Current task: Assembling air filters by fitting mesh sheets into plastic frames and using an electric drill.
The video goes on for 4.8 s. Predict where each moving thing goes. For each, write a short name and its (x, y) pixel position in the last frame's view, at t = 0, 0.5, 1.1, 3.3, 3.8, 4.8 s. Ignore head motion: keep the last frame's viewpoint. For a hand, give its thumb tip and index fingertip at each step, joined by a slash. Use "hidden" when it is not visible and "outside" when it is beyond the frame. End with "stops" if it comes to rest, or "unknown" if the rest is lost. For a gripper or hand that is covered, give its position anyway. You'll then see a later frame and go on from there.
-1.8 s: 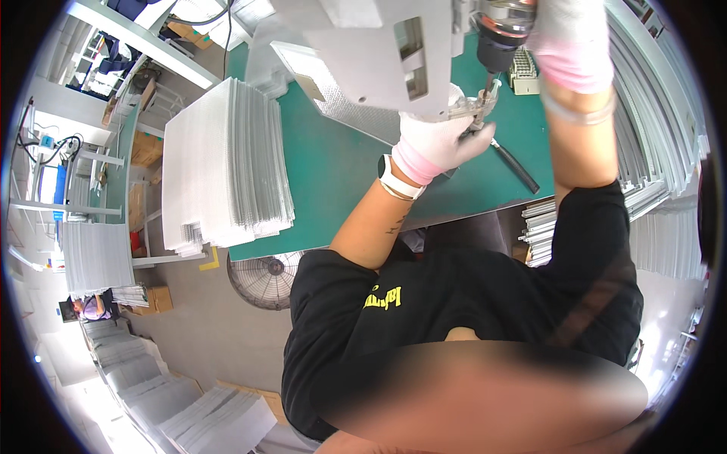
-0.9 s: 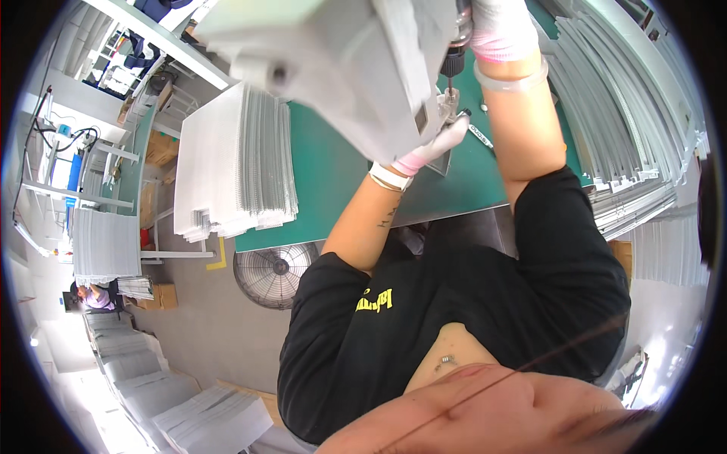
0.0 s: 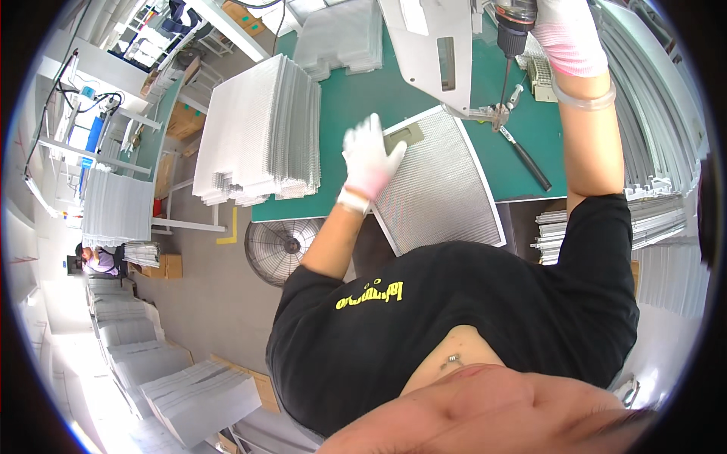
framed metal mesh filter: (434, 184) (498, 217) (510, 235) (446, 145) (671, 105) hidden
electric drill with gray screw feeder: (511, 23) (521, 67) (523, 91) (525, 54) outside outside
left hand: (400, 145)/(377, 114) (482, 200)/(477, 176) (481, 219)/(487, 194) (465, 81)/(445, 67) (255, 162)/(224, 153) (253, 158)/(222, 149)
right hand: outside outside outside (528, 101)/(522, 43) unknown

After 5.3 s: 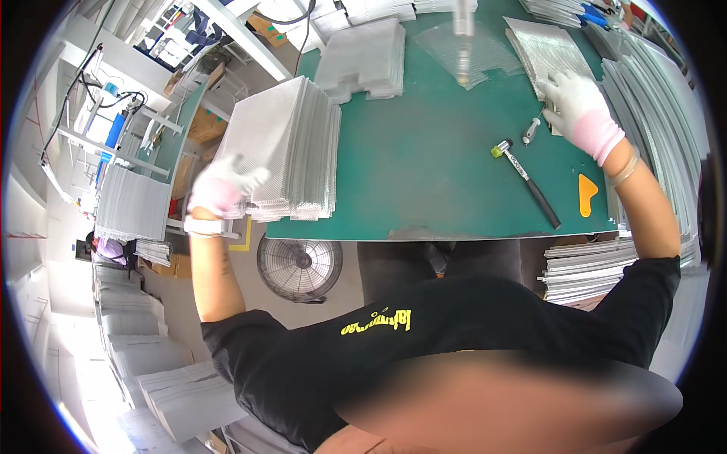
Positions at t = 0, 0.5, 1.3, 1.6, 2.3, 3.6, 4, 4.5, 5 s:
notched metal mesh sheet: (257, 142) (208, 152) (416, 174) (416, 168) (416, 168) hidden hidden hidden hidden
notched metal mesh sheet: hidden hidden (356, 56) (356, 56) (331, 13) (408, 153) (406, 152) (413, 148) (413, 148)
notched metal mesh sheet: (466, 51) (466, 51) (466, 51) (466, 51) (466, 51) (466, 51) (466, 51) (466, 51) (449, 52)
left hand: (262, 173)/(232, 154) (192, 170)/(192, 162) (410, 200)/(394, 168) (412, 202)/(397, 170) (412, 197)/(398, 166) (394, 200)/(370, 173) (390, 203)/(377, 175) (383, 192)/(359, 161) (392, 191)/(371, 161)
right hand: (553, 109)/(545, 83) (521, 156)/(516, 134) (418, 132)/(409, 114) (390, 57)/(394, 56) (357, 9)/outside (466, 201)/(464, 185) (467, 183)/(467, 168) (462, 72)/(472, 61) (463, 44)/(483, 37)

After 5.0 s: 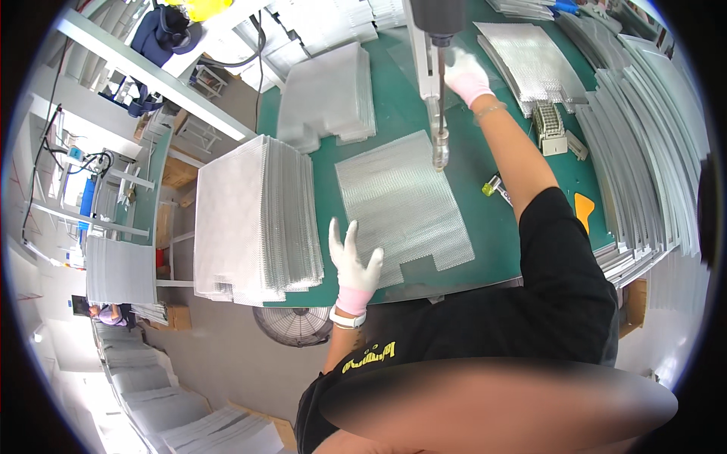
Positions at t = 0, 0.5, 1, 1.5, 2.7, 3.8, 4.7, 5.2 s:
notched metal mesh sheet: (423, 74) (369, 130) (376, 208) (392, 217) (385, 217) stops
notched metal mesh sheet: (325, 93) (325, 93) (325, 93) (325, 93) (325, 93) (325, 93) (319, 96) (305, 83)
left hand: (381, 249)/(354, 221) (400, 205)/(381, 178) (379, 271)/(344, 246) (384, 263)/(362, 239) (387, 267)/(376, 241) unknown
right hand: (439, 65)/(459, 52) (426, 227)/(456, 169) (463, 234)/(472, 192) (455, 239)/(460, 207) (336, 104)/(368, 77) (351, 100)/(370, 75) (362, 96)/(366, 82) (338, 67)/(334, 42)

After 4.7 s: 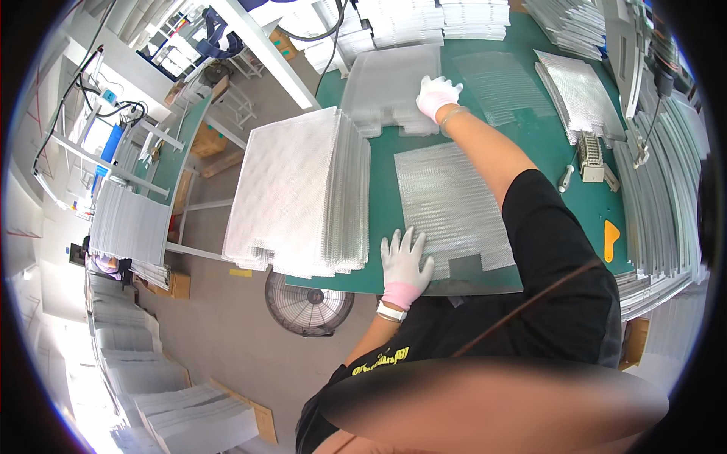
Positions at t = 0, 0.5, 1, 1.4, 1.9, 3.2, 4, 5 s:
notched metal mesh sheet: (391, 85) (387, 68) (390, 41) (444, 164) (451, 206) (457, 204) (459, 212) (459, 212)
notched metal mesh sheet: (582, 93) (582, 93) (582, 93) (582, 93) (582, 93) (582, 93) (607, 95) (459, 179)
right hand: (426, 96)/(431, 84) (414, 62)/(414, 38) (449, 38)/(439, 18) (527, 207)/(523, 183) (502, 232)/(503, 209) (506, 219)/(509, 206) (580, 98)/(596, 97) (515, 244)/(538, 198)

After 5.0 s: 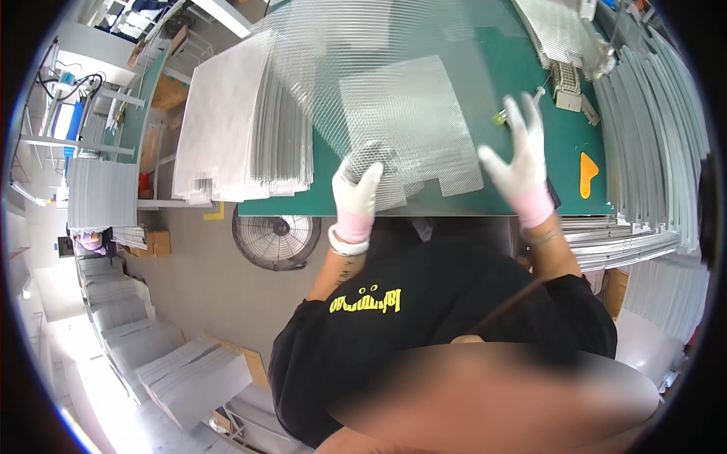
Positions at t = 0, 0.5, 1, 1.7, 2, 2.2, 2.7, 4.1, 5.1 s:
notched metal mesh sheet: (381, 79) (399, 126) (403, 122) (416, 148) (413, 150) (413, 152) (413, 159) stops
gray plastic latch piece: hidden hidden hidden (574, 100) (436, 249) (434, 229) (435, 229) (439, 232) (432, 231)
left hand: (382, 159)/(369, 133) (395, 180)/(358, 147) (393, 179)/(359, 141) (418, 263)/(426, 254) (401, 219)/(412, 221) (405, 218)/(412, 223) (408, 226)/(411, 225) stops
right hand: (470, 162)/(493, 110) (461, 168)/(473, 125) (467, 164)/(471, 138) (567, 108)/(572, 101) (446, 247)/(444, 236) (440, 229)/(428, 219) (438, 230)/(435, 226) (443, 230)/(437, 229) (437, 228)/(425, 232)

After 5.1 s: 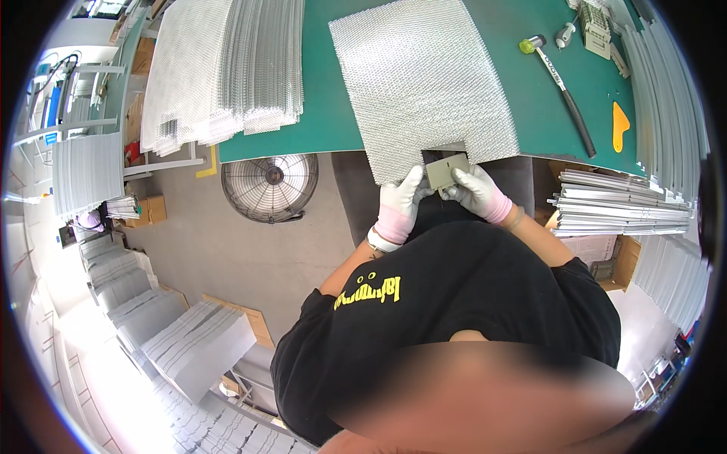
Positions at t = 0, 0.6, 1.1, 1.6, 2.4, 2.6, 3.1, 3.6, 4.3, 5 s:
notched metal mesh sheet: (423, 85) (421, 86) (422, 84) (422, 85) (423, 86) (422, 86) (420, 88) (416, 90) (440, 100) (446, 107)
gray plastic latch piece: (448, 171) (458, 175) (444, 173) (446, 173) (448, 173) (449, 172) (445, 171) (443, 172) (491, 184) (487, 182)
left hand: (417, 169)/(422, 164) (418, 167)/(425, 167) (408, 168)/(420, 166) (412, 168)/(419, 167) (415, 169)/(424, 167) (416, 170)/(422, 165) (433, 172)/(441, 169) (425, 173)/(439, 170) (483, 159)/(491, 111) (490, 162)/(493, 119)
right hand: (455, 167)/(439, 173) (468, 172)/(454, 171) (450, 173)/(442, 172) (451, 173)/(447, 171) (453, 173)/(450, 174) (452, 172)/(450, 172) (468, 158)/(460, 153) (471, 159)/(465, 165) (507, 166)/(490, 165) (505, 159)/(496, 159)

